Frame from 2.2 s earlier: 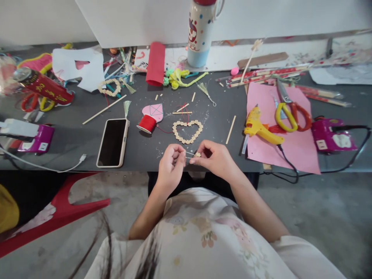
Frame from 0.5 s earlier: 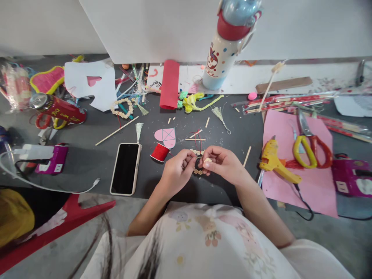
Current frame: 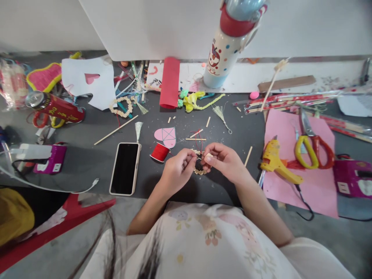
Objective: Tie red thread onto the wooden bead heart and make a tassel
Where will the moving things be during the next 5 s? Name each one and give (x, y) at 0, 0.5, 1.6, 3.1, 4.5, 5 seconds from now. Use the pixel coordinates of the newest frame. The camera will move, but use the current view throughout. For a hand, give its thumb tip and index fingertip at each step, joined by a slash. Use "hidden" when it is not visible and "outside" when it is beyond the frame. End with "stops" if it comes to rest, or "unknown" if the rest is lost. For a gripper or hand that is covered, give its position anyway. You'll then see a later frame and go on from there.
pale green tassel: (192, 159) (195, 164) (196, 173) (207, 185) (208, 184) (205, 184)
small block of wooden stick pieces: (209, 157) (211, 160) (209, 165) hidden hidden hidden
left hand: (196, 159)/(195, 160) (197, 162)/(196, 163) (196, 174)/(196, 174) (206, 190)/(206, 189) (209, 189)/(204, 190) (209, 190)/(201, 199)
right hand: (203, 158)/(206, 157) (206, 159)/(208, 159) (203, 166)/(206, 164) (210, 182)/(208, 181) (210, 171)/(210, 172) (203, 168)/(205, 168)

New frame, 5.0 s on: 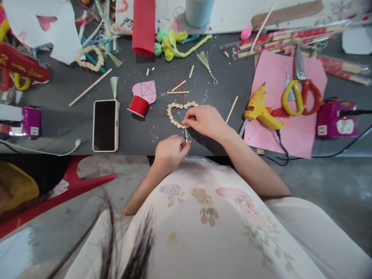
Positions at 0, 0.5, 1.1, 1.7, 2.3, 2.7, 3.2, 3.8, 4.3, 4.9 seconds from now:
pale green tassel: (186, 137) (186, 138) (186, 149) (188, 143) (191, 152) (187, 149) (189, 148) (194, 152) (197, 155) (199, 153)
small block of wooden stick pieces: hidden hidden hidden (205, 118) (196, 125) (193, 126) (193, 124) (196, 128) (197, 132) (199, 132)
left hand: (189, 142)/(182, 152) (189, 143)/(182, 152) (187, 132)/(186, 130) (190, 125)/(188, 128) (197, 123)/(196, 130) (193, 125)/(192, 127) (196, 124)/(193, 135) (200, 128)/(196, 142) (200, 131)/(195, 145) (201, 134)/(198, 145)
right hand: (183, 122)/(186, 123) (184, 121)/(187, 124) (185, 125)/(187, 128) (200, 120)/(196, 100) (194, 137)/(189, 108) (196, 129)/(191, 126) (198, 127)/(190, 123) (199, 132)/(194, 130) (197, 136)/(193, 134) (205, 135)/(197, 132)

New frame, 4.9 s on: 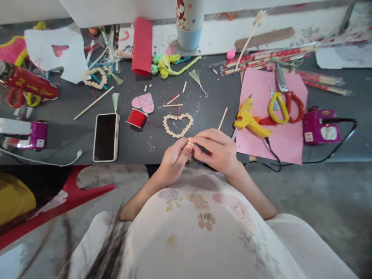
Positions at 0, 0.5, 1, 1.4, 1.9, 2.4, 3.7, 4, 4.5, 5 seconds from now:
pale green tassel: (191, 162) (192, 163) (193, 165) (192, 164) (195, 168) (199, 163) (198, 142) hidden hidden hidden
small block of wooden stick pieces: (190, 143) (190, 146) (190, 142) (188, 138) (192, 138) (201, 136) (207, 132) (196, 133) (193, 133) (191, 136)
left hand: (192, 144)/(190, 154) (192, 148)/(189, 160) (189, 141)/(190, 156) (190, 137)/(189, 152) (192, 132)/(191, 149) (198, 130)/(200, 148) (191, 137)/(194, 138) (198, 141)/(202, 140) (193, 135)/(194, 134) (189, 132)/(189, 133)
right hand: (196, 145)/(188, 143) (192, 151)/(188, 147) (197, 145)/(187, 140) (196, 139)/(187, 138) (203, 132)/(199, 131) (203, 135)/(200, 137) (209, 132)/(207, 133) (197, 134)/(194, 134) (194, 136)/(191, 136) (193, 136)/(188, 137)

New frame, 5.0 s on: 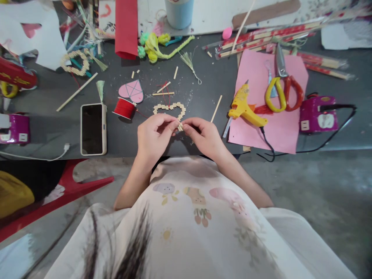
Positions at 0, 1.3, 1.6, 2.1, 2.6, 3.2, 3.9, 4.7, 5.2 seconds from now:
small block of wooden stick pieces: (180, 126) (180, 126) (180, 125) (183, 125) (184, 123) (184, 127) (182, 127) (177, 134) (177, 133)
left hand: (178, 122)/(178, 124) (177, 123)/(176, 124) (177, 121)/(175, 122) (180, 124)/(176, 120) (187, 131)/(180, 119) (183, 129)/(180, 127) (181, 125)/(177, 126) (175, 133)/(173, 131) (173, 132)/(171, 132)
right hand: (183, 126)/(178, 128) (182, 124)/(181, 123) (182, 124)/(179, 123) (185, 124)/(182, 121) (186, 123)/(184, 123) (185, 126)/(183, 126) (183, 128)/(181, 126) (179, 134)/(177, 133) (183, 130)/(175, 131)

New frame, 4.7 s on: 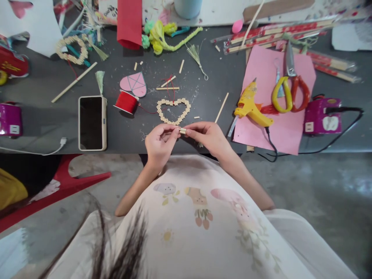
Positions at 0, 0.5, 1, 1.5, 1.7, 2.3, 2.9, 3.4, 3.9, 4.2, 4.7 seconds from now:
small block of wooden stick pieces: (183, 131) (182, 130) (183, 131) (186, 132) (186, 131) (184, 132) (183, 135) (184, 136) (187, 137) stops
left hand: (180, 130)/(178, 128) (178, 129)/(176, 129) (179, 130)/(177, 130) (180, 134)/(178, 131) (180, 136)/(177, 130) (182, 134)/(178, 132) (184, 137)/(180, 133) (179, 133)/(180, 127) (184, 137)/(186, 135) (184, 140)/(188, 135) (183, 140)/(187, 138)
right hand: (185, 132)/(181, 130) (189, 127)/(180, 128) (182, 133)/(180, 130) (184, 132)/(183, 132) (185, 132)/(183, 131) (183, 135)/(180, 132) (183, 137)/(179, 135) (184, 137)/(181, 134) (187, 139)/(183, 137) stops

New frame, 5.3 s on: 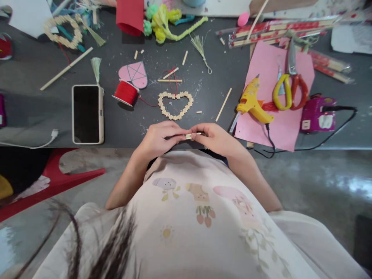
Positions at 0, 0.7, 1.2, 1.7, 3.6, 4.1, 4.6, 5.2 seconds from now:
pale green tassel: (206, 147) (205, 147) (205, 145) (196, 133) (208, 135) (206, 134) stops
small block of wooden stick pieces: (189, 136) (188, 136) (186, 133) (187, 132) (200, 124) (198, 122) (196, 122) (194, 123)
yellow hot glue gun: (251, 103) (251, 103) (251, 103) (251, 103) (259, 96) (268, 129) (239, 138) (233, 138)
left hand: (186, 138)/(191, 133) (185, 140)/(191, 134) (182, 134)/(186, 131) (182, 134)/(187, 130) (194, 126)/(198, 123) (193, 124)/(197, 121) (191, 124)/(195, 121) (190, 125)/(194, 122)
right hand: (191, 135)/(185, 138) (189, 135)/(184, 139) (189, 134)/(183, 133) (184, 136)/(184, 135) (258, 113)/(259, 103) (274, 138)/(242, 133) (246, 151)/(226, 148) (243, 151)/(224, 151)

